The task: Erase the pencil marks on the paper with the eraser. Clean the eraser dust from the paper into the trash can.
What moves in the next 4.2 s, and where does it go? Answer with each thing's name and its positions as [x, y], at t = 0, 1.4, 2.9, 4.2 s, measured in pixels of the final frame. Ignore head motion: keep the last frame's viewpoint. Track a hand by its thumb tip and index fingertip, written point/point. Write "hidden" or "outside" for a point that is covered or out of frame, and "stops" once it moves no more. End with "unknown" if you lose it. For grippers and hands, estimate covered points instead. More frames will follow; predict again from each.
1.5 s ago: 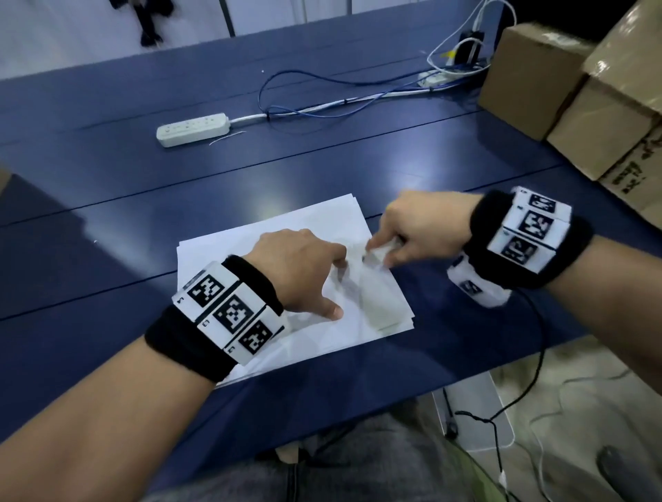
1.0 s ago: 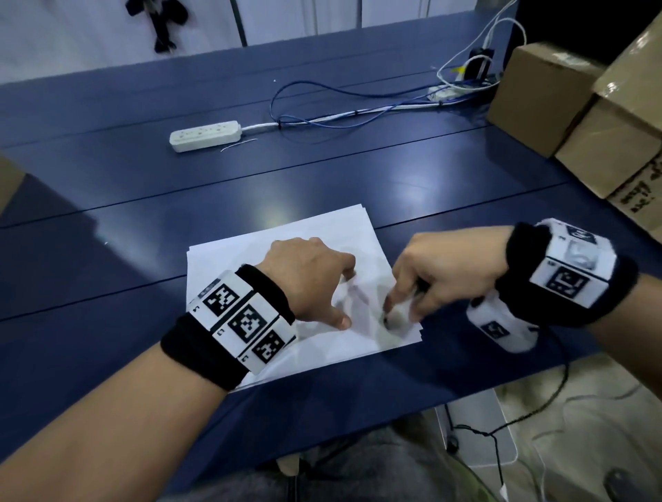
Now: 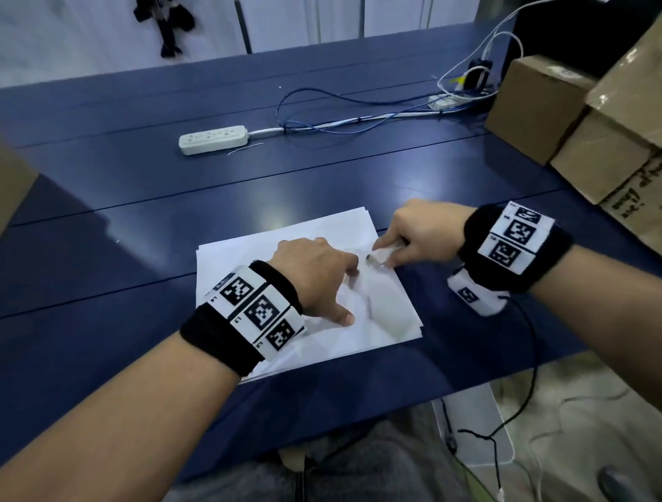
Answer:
white eraser: [383, 254] [439, 232] hidden [445, 233]
stack of white paper: [307, 291] [307, 291] [310, 282] [416, 405]
left hand: [358, 318]/[355, 271] [251, 294]/[230, 251] [246, 314]/[210, 327] [386, 416]/[368, 406]
right hand: [383, 266]/[365, 257] [443, 247]/[452, 242] [388, 272]/[386, 264] [443, 385]/[436, 381]

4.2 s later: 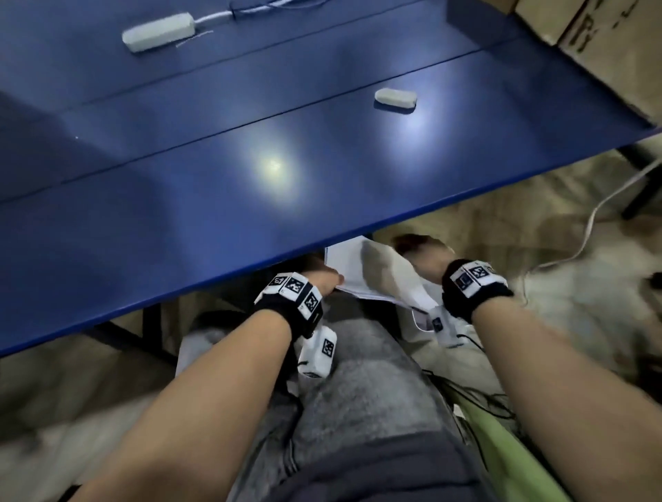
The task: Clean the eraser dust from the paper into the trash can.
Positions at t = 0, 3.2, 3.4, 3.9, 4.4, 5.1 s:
stack of white paper: [378, 273] [402, 278] [403, 278] [401, 266] [404, 270] [406, 269]
left hand: [346, 279]/[333, 275] [377, 262]/[368, 265] [387, 273]/[374, 269] [370, 259]/[361, 257] [379, 261]/[369, 258] [369, 255]/[363, 251]
right hand: [397, 248]/[396, 251] [401, 257]/[402, 259] [398, 270]/[400, 282] [400, 273]/[390, 277] [395, 267]/[392, 251] [420, 278]/[429, 296]

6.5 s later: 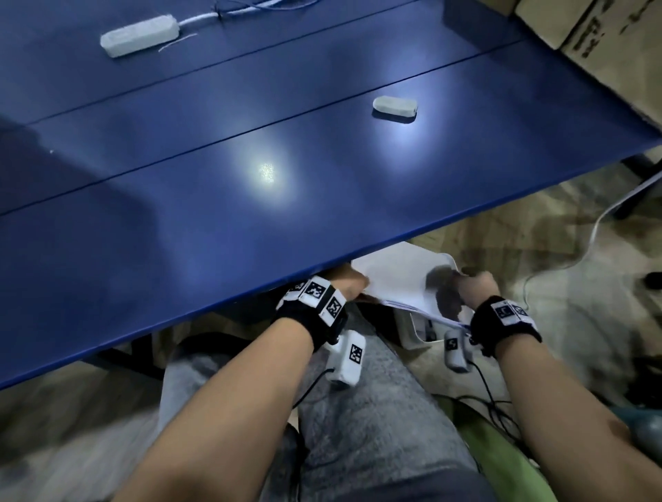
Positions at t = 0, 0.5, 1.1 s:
stack of white paper: [405, 279] [377, 329] [227, 134]
left hand: [365, 275]/[346, 263] [296, 341]/[289, 353] [137, 141]/[127, 154]
right hand: [445, 273]/[450, 282] [441, 286]/[438, 282] [304, 96]/[313, 85]

